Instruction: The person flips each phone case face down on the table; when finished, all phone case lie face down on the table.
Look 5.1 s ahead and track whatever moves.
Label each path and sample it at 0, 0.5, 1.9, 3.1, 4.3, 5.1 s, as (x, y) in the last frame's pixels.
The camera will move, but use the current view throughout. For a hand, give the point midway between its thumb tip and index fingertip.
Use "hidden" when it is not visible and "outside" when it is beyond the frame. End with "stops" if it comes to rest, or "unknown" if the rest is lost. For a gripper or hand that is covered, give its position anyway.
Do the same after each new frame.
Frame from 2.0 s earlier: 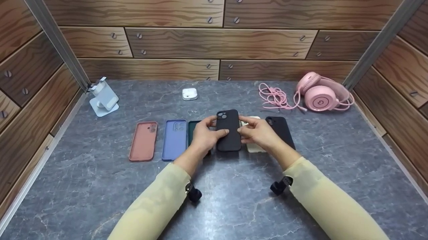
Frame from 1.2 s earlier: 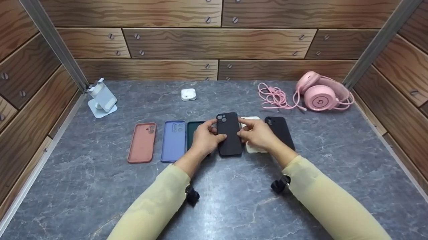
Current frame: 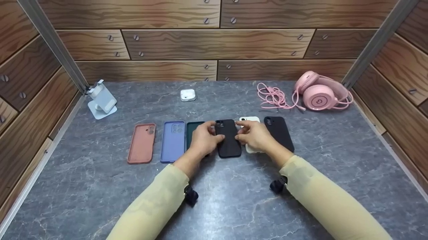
right hand: (242, 133) (234, 132) (215, 138) (215, 135) (213, 134) (210, 131)

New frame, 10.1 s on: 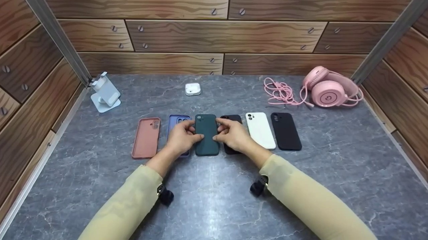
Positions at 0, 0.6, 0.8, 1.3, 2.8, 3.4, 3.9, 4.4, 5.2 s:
left hand: (206, 131) (208, 132) (206, 131) (189, 127) (182, 134) stops
right hand: (221, 131) (221, 131) (221, 131) (221, 131) (197, 133) (197, 134) (197, 134) (197, 134) (196, 130)

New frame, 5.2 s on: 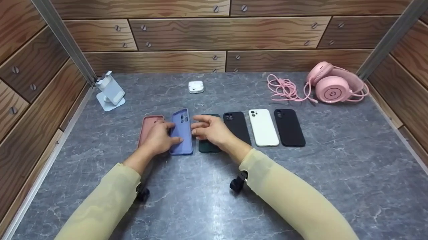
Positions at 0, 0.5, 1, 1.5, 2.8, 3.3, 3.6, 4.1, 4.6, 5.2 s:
lavender blue phone case: (181, 132) (180, 132) (179, 131) (180, 130) (176, 131) (175, 128) (177, 124) (178, 124) (180, 128) (180, 130)
left hand: (185, 134) (186, 134) (188, 130) (187, 121) (183, 118) (178, 116) (176, 115) (179, 117) (179, 121) (180, 123)
right hand: (200, 127) (196, 128) (195, 127) (192, 124) (190, 125) (192, 126) (194, 125) (196, 124) (198, 127) (198, 129)

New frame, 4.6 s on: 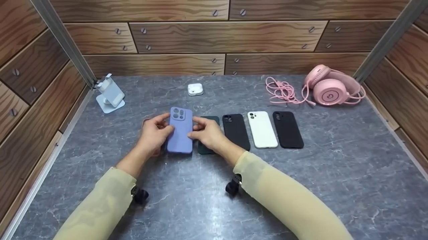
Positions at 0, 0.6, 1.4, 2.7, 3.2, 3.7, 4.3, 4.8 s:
left hand: (179, 123) (180, 126) (181, 129) (183, 133) (178, 127) (156, 129) (154, 133) (155, 134)
right hand: (197, 129) (197, 131) (198, 132) (199, 132) (197, 130) (183, 130) (170, 132) (168, 136)

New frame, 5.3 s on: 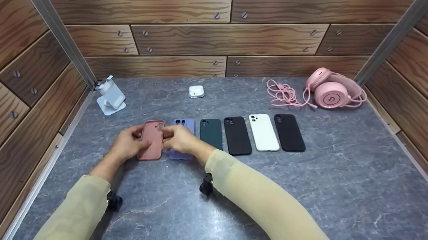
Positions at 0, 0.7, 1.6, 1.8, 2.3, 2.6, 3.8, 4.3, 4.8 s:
salmon pink phone case: (151, 140) (151, 138) (154, 135) (154, 135) (154, 134) (153, 135) (164, 138) (163, 135) (161, 134)
left hand: (156, 136) (152, 134) (160, 127) (161, 127) (158, 127) (158, 128) (170, 136) (168, 132) (166, 131)
right hand: (170, 141) (171, 136) (170, 133) (170, 132) (171, 132) stops

